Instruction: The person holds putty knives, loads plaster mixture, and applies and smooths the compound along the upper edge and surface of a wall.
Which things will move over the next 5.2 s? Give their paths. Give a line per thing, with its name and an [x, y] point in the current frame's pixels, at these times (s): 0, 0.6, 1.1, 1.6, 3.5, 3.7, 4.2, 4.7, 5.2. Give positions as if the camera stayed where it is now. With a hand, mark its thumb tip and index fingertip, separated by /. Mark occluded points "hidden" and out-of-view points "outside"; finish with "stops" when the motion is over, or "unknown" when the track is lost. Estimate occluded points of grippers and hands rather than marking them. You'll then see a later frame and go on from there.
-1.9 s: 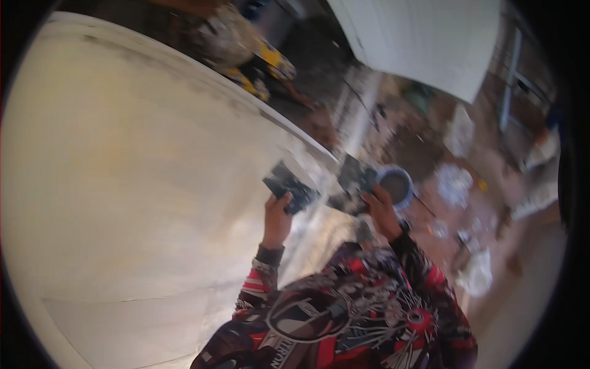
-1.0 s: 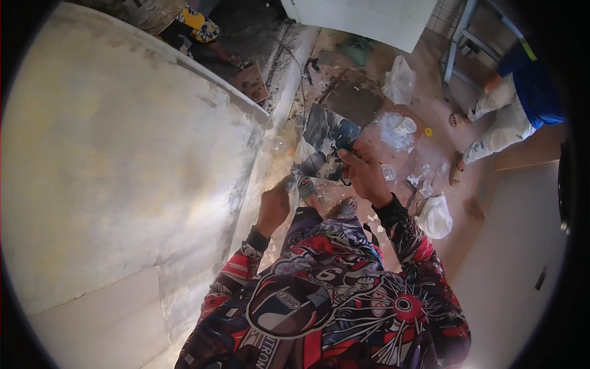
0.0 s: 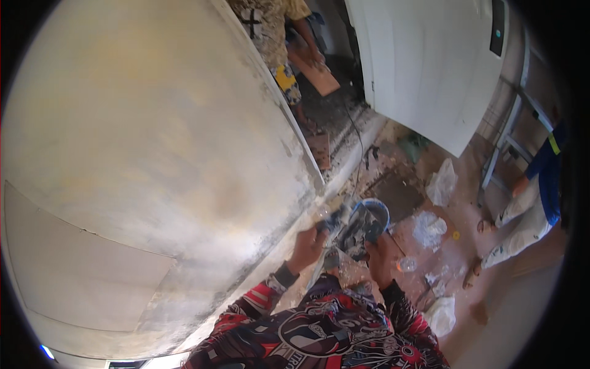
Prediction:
small dark rectangular putty blade: [330, 221] [316, 237] [324, 232] [334, 225] [262, 70] [265, 72] [266, 70] [299, 152] [306, 239]
wide plaster-smeared putty blade: [360, 232] [367, 231] [372, 218] [361, 238] [409, 220] [406, 221] [407, 222] [399, 223] [402, 230]
left hand: [324, 232]/[321, 233] [314, 244]/[314, 241] [319, 239]/[324, 230] [331, 234]/[335, 226] [260, 52]/[237, 19] [261, 56]/[239, 22] [260, 55]/[238, 22] [292, 142]/[293, 131] [312, 230]/[310, 224]
right hand: [367, 244]/[366, 237] [372, 241]/[372, 235] [376, 230]/[376, 224] [369, 251]/[367, 238] [418, 231]/[418, 222] [417, 233]/[418, 225] [416, 234]/[416, 223] [410, 235]/[406, 228] [407, 239]/[405, 235]

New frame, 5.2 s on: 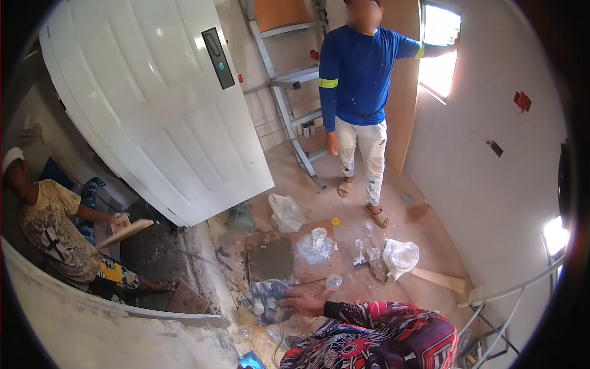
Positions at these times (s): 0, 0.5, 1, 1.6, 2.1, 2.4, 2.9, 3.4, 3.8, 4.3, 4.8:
small dark rectangular putty blade: [251, 361] [254, 356] [260, 351] [267, 349] [266, 360] [253, 360] [228, 354] [146, 317] [119, 289] [124, 295] [124, 292]
wide plaster-smeared putty blade: [271, 302] [275, 308] [281, 307] [295, 301] [291, 302] [288, 309] [289, 310] [289, 307] stops
left hand: [244, 353]/[239, 351] [248, 356]/[245, 355] [257, 353]/[252, 351] [265, 352]/[261, 351] [266, 365]/[263, 363] [253, 367]/[248, 364] [226, 358]/[220, 354] [143, 331]/[135, 325] [114, 296]/[105, 285] [119, 298]/[111, 288] [117, 296]/[111, 285]
right hand: [281, 302]/[277, 300] [285, 308]/[281, 306] [294, 305]/[291, 304] [308, 297]/[299, 292] [303, 297]/[294, 293] [299, 303]/[291, 301] [301, 304]/[293, 303] [299, 305]/[290, 302] [300, 307]/[293, 305] [303, 305]/[296, 302] [303, 305]/[297, 301]

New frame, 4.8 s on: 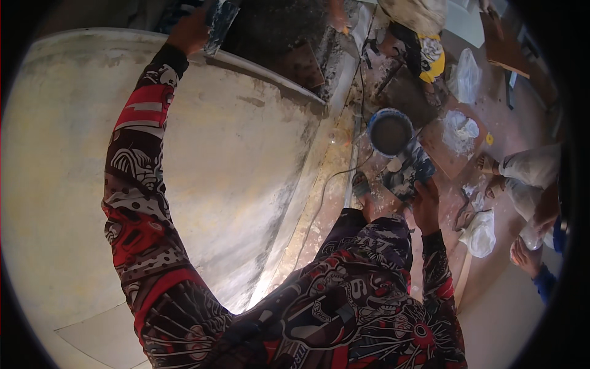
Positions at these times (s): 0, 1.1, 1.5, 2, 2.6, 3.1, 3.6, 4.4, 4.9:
small dark rectangular putty blade: [219, 24] [222, 27] [227, 31] [220, 30] [228, 39] [236, 38] [232, 37] [216, 21] [214, 23]
left hand: [205, 28]/[205, 13] [207, 33]/[208, 29] [210, 33]/[210, 22] [206, 33]/[208, 18] [215, 38]/[216, 25] [224, 41]/[223, 31] [219, 38]/[219, 28] [194, 30]/[193, 28] [194, 30]/[192, 17]

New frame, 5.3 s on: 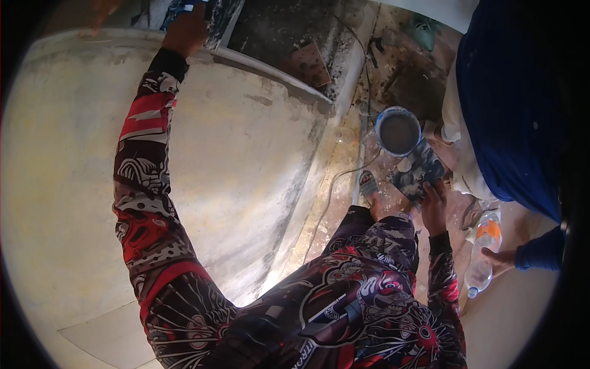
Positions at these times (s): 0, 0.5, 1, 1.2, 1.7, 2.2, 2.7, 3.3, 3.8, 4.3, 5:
small dark rectangular putty blade: [221, 20] [226, 23] [224, 21] [226, 21] [225, 23] [230, 24] [232, 22] [234, 22] [307, 111] [327, 163] [346, 183]
wide plaster-smeared putty blade: [419, 173] [418, 173] [417, 173] [418, 173] [418, 172] [417, 173] [416, 173] [417, 174] [406, 173] [408, 176] [408, 182]
left hand: [203, 26]/[203, 19] [205, 29]/[206, 26] [208, 26]/[207, 24] [206, 25]/[204, 25] [213, 24]/[210, 13] [214, 23]/[209, 11] [217, 25]/[218, 13] [224, 23]/[220, 10] [312, 131]/[310, 117] [334, 176]/[335, 170] [347, 196]/[349, 192]
right hand: [426, 185]/[427, 174] [426, 186]/[427, 175] [426, 185]/[426, 173] [427, 185]/[427, 173] [426, 185]/[427, 173] [426, 184]/[426, 174] [426, 185]/[426, 173] [424, 188]/[425, 175] [418, 184]/[416, 170] [420, 187]/[412, 176] [424, 190]/[419, 179]

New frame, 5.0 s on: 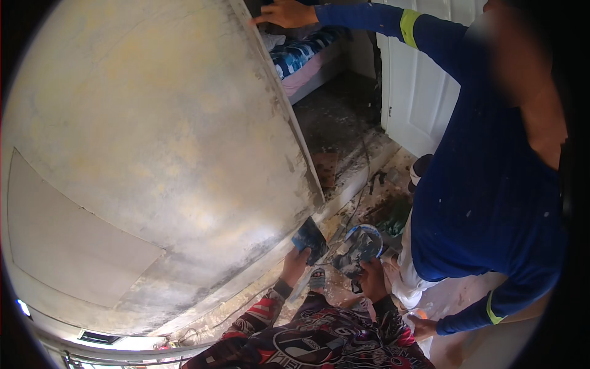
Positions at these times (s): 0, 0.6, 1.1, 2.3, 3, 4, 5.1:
small dark rectangular putty blade: [311, 241] [301, 225] [270, 203] [245, 70] [244, 67] [286, 206] [290, 186]
wide plaster-smeared putty blade: [356, 253] [351, 248] [338, 222] [332, 232] [337, 235] [332, 224] [357, 237]
left hand: [308, 250]/[309, 249] [297, 234]/[300, 234] [264, 207]/[270, 201] [238, 75]/[249, 70] [239, 72]/[249, 68] [279, 211]/[284, 206] [279, 186]/[283, 185]
right hand: [366, 262]/[364, 254] [359, 257]/[359, 250] [342, 236]/[344, 228] [336, 241]/[338, 234] [340, 245]/[342, 238] [335, 235]/[338, 228] [362, 246]/[362, 242]

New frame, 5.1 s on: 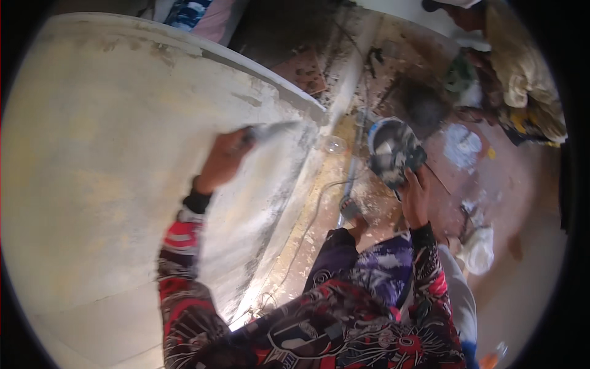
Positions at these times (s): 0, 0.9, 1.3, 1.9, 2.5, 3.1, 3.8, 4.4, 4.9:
small dark rectangular putty blade: [270, 132] [191, 64] [200, 56] [196, 67] [183, 56] [189, 60] [214, 70] [215, 69] [174, 50]
wide plaster-smeared putty blade: [397, 157] [354, 197] stops
left hand: [253, 144]/[258, 137] [176, 78]/[201, 58] [187, 68]/[210, 51] [186, 77]/[206, 61] [165, 71]/[194, 51] [183, 75]/[196, 63] [207, 81]/[226, 68] [212, 79]/[228, 65] [164, 61]/[190, 44]
right hand: [409, 169]/[407, 163] [362, 198]/[361, 197] stops

